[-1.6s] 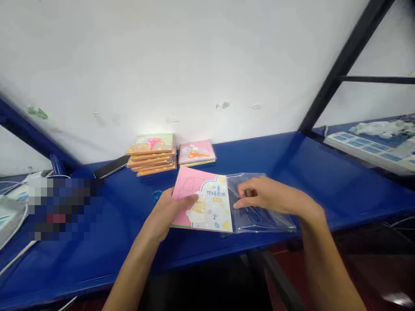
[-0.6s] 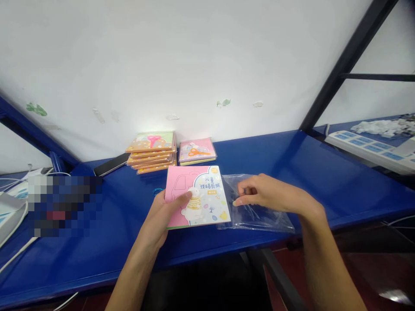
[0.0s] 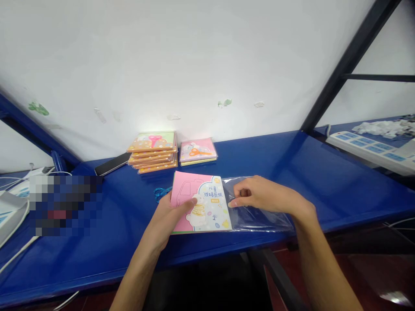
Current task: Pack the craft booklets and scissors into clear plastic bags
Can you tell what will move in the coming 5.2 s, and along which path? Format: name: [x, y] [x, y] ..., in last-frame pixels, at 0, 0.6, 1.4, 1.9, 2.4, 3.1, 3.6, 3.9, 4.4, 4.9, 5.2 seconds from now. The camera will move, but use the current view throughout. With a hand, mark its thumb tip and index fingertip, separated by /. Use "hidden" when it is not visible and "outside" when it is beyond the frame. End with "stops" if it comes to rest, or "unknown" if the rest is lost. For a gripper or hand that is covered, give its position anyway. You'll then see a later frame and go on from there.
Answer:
pink craft booklet with car drawing and rabbit cover: [200, 203] [197, 210] [197, 209] [201, 205] [199, 203] [199, 202] [201, 204] [203, 204] [201, 206] [186, 204] [185, 207]
clear plastic bag: [257, 210] [251, 211] [252, 210] [254, 208] [253, 210] [252, 207] [253, 207] [254, 206] [252, 208] [244, 215] [234, 217]
left hand: [200, 197]/[196, 190] [197, 202]/[191, 192] [197, 203]/[191, 192] [200, 197]/[193, 187] [200, 197]/[194, 186] [198, 195]/[191, 186] [200, 197]/[191, 188] [201, 197]/[192, 188] [200, 199]/[192, 189] [192, 201]/[177, 178] [188, 212]/[176, 185]
right hand: [228, 203]/[247, 206] [222, 190]/[240, 197] [228, 190]/[244, 196] [230, 188]/[245, 195] [230, 189]/[245, 197] [229, 185]/[242, 195] [229, 185]/[243, 194] [230, 184]/[244, 194] [226, 184]/[239, 196] [226, 183]/[225, 175] [225, 185]/[221, 183]

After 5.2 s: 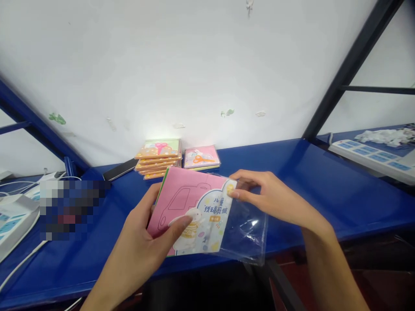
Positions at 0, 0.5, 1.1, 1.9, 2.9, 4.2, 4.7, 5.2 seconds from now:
pink craft booklet with car drawing and rabbit cover: [191, 213] [194, 163] [190, 204] [131, 215] [158, 215] [156, 217] [155, 218] [182, 234]
clear plastic bag: [238, 223] [216, 216] [190, 205] [130, 213] [157, 213] [155, 216] [155, 217] [182, 233]
blue scissors: hidden hidden hidden hidden [153, 173] [151, 206] [149, 240] [183, 249]
right hand: [229, 191]/[225, 190] [232, 181]/[222, 176] [208, 184]/[203, 174] [176, 192]/[180, 194] [151, 186]/[159, 180] [161, 193]/[162, 195] [164, 189]/[166, 189] [187, 195]/[187, 199]

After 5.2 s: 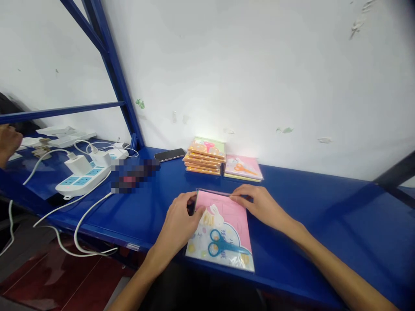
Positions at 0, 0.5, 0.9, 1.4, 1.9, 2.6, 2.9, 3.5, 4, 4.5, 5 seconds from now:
pink craft booklet with car drawing and rabbit cover: [220, 231] [221, 233] [222, 232] [225, 234] [221, 232] [223, 234] [232, 260] [215, 137] [209, 145] stops
clear plastic bag: [220, 230] [221, 233] [222, 232] [225, 234] [221, 232] [223, 234] [232, 260] [215, 137] [209, 145] stops
blue scissors: [224, 245] [224, 243] [223, 243] [225, 244] [223, 242] [226, 246] [235, 281] [219, 140] [211, 146] stops
pink craft paper stack: [243, 167] [243, 167] [243, 167] [243, 167] [243, 167] [243, 167] [243, 167] [243, 167] [243, 167] [244, 181] [245, 203]
pink and white rabbit cover card: [241, 169] [241, 169] [241, 169] [241, 169] [241, 169] [241, 169] [241, 169] [241, 169] [241, 169] [240, 186] [239, 211]
clear plastic bag: [243, 168] [243, 168] [243, 168] [243, 168] [243, 168] [243, 168] [243, 168] [243, 168] [243, 168] [243, 183] [243, 207]
orange scissors: [242, 168] [242, 168] [242, 168] [242, 168] [242, 168] [242, 168] [242, 168] [242, 168] [242, 168] [246, 187] [251, 213]
left hand: [203, 206]/[201, 194] [213, 210]/[215, 197] [215, 210]/[220, 206] [222, 215]/[230, 212] [217, 211]/[225, 210] [213, 215]/[219, 202] [215, 227]/[224, 212] [193, 201]/[202, 203] [193, 205]/[202, 207] [194, 203]/[203, 206] [205, 204]/[202, 188]
right hand: [232, 196]/[229, 200] [237, 203]/[232, 201] [239, 205]/[235, 208] [239, 204]/[234, 209] [241, 203]/[237, 210] [275, 264]/[276, 292] unknown

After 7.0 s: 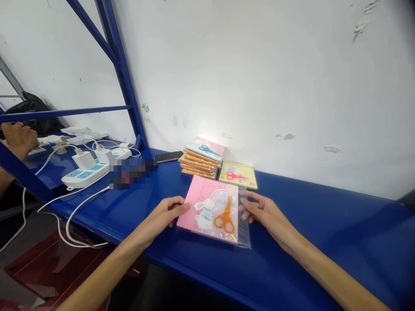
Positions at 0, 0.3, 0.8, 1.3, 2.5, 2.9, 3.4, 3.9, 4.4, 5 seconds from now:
pink craft paper stack: [207, 208] [194, 201] [194, 196] [214, 210] [172, 195] [172, 195] [171, 195] [171, 195] [171, 196] [179, 190]
pink and white rabbit cover card: [213, 213] [200, 206] [200, 199] [224, 214] [223, 200] [219, 205] stops
clear plastic bag: [220, 213] [248, 208] [267, 203] [267, 203] [267, 203] [267, 203] [295, 215] [301, 214] stops
orange scissors: [226, 217] [214, 211] [250, 223] stops
yellow craft paper stack: [238, 175] [238, 175] [238, 175] [238, 175] [238, 175] [238, 175] [238, 175] [238, 175] [249, 181] [248, 180]
yellow and white rabbit cover card: [238, 178] [238, 178] [238, 178] [238, 178] [238, 178] [238, 178] [238, 178] [238, 178] [249, 185] [248, 183]
clear plastic bag: [238, 175] [238, 175] [238, 175] [238, 175] [238, 175] [238, 175] [238, 175] [238, 175] [249, 181] [248, 180]
hot pink scissors: [235, 176] [235, 176] [235, 176] [235, 176] [235, 176] [235, 176] [235, 176] [235, 176] [246, 184] [245, 182]
left hand: [193, 206]/[187, 213] [187, 200]/[181, 204] [181, 196]/[179, 199] [199, 210]/[202, 213] [162, 193]/[165, 194] [163, 193]/[166, 194] [163, 193]/[166, 194] [163, 192]/[163, 196] [163, 205]/[166, 186] [170, 203]/[169, 182]
right hand: [240, 198]/[237, 192] [257, 189]/[254, 183] [278, 178]/[276, 184] [236, 206]/[231, 219] [244, 197]/[251, 216] [255, 195]/[259, 213] [263, 194]/[267, 204] [252, 198]/[249, 183] [265, 189]/[269, 190] [257, 182]/[272, 191]

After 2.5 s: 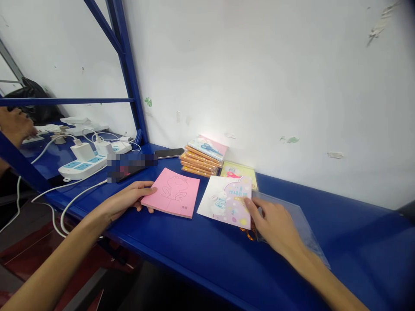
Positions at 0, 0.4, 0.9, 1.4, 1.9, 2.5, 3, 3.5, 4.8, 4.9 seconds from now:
pink craft paper stack: [172, 193] [172, 193] [170, 192] [170, 192] [170, 193] [179, 188] [172, 184] stops
clear plastic bag: [295, 223] [295, 223] [300, 221] [305, 219] stops
yellow craft paper stack: [239, 174] [239, 174] [239, 174] [239, 174] [249, 183] [249, 181] [264, 174] [213, 209] [218, 234] [216, 236]
yellow and white rabbit cover card: [237, 175] [237, 175] [237, 175] [237, 175] [249, 186] [249, 185] [264, 175] [217, 217] [223, 245] [221, 246]
clear plastic bag: [239, 174] [239, 174] [239, 174] [239, 174] [249, 183] [249, 181] [264, 174] [214, 212] [219, 238] [217, 239]
hot pink scissors: [234, 175] [234, 175] [234, 175] [234, 175] [247, 186] [246, 184] [263, 173] [215, 220] [223, 246] [221, 248]
left hand: [162, 190]/[165, 191] [162, 189]/[165, 191] [162, 189]/[166, 191] [163, 188]/[162, 193] [162, 202]/[166, 183] [169, 200]/[169, 178] [171, 194]/[163, 181] [193, 205]/[197, 205] [185, 193]/[187, 194] [185, 192]/[184, 197]
right hand: [246, 199]/[250, 218] [256, 197]/[259, 216] [264, 197]/[267, 207] [252, 200]/[249, 184] [266, 192]/[270, 193] [258, 184]/[273, 194] [278, 173]/[294, 185] [237, 200]/[240, 192] [237, 214]/[225, 201] [237, 214]/[225, 203]

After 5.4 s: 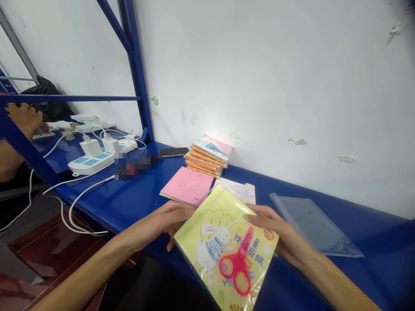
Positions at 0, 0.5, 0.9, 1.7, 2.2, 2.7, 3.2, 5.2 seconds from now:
yellow craft paper stack: [224, 244] [214, 206] [205, 199] [208, 204] [201, 196] [191, 186] [219, 232] [154, 230]
yellow and white rabbit cover card: [231, 254] [221, 212] [212, 204] [215, 209] [208, 202] [199, 190] [229, 235] [231, 252]
clear plastic bag: [226, 248] [217, 209] [258, 202] [263, 185] stops
hot pink scissors: [239, 262] [231, 209] [219, 199] [223, 207] [255, 199] [271, 224] stops
left hand: [199, 214]/[203, 224] [196, 206]/[199, 205] [189, 201]/[190, 195] [193, 204]/[192, 199] [184, 200]/[181, 188] [175, 193]/[173, 179] [195, 222]/[204, 218] unknown
right hand: [246, 213]/[233, 214] [240, 208]/[230, 199] [271, 189]/[260, 180] [269, 188]/[262, 201] [257, 196]/[252, 187] [265, 199]/[271, 213] [247, 222]/[260, 241] [266, 196]/[294, 231]

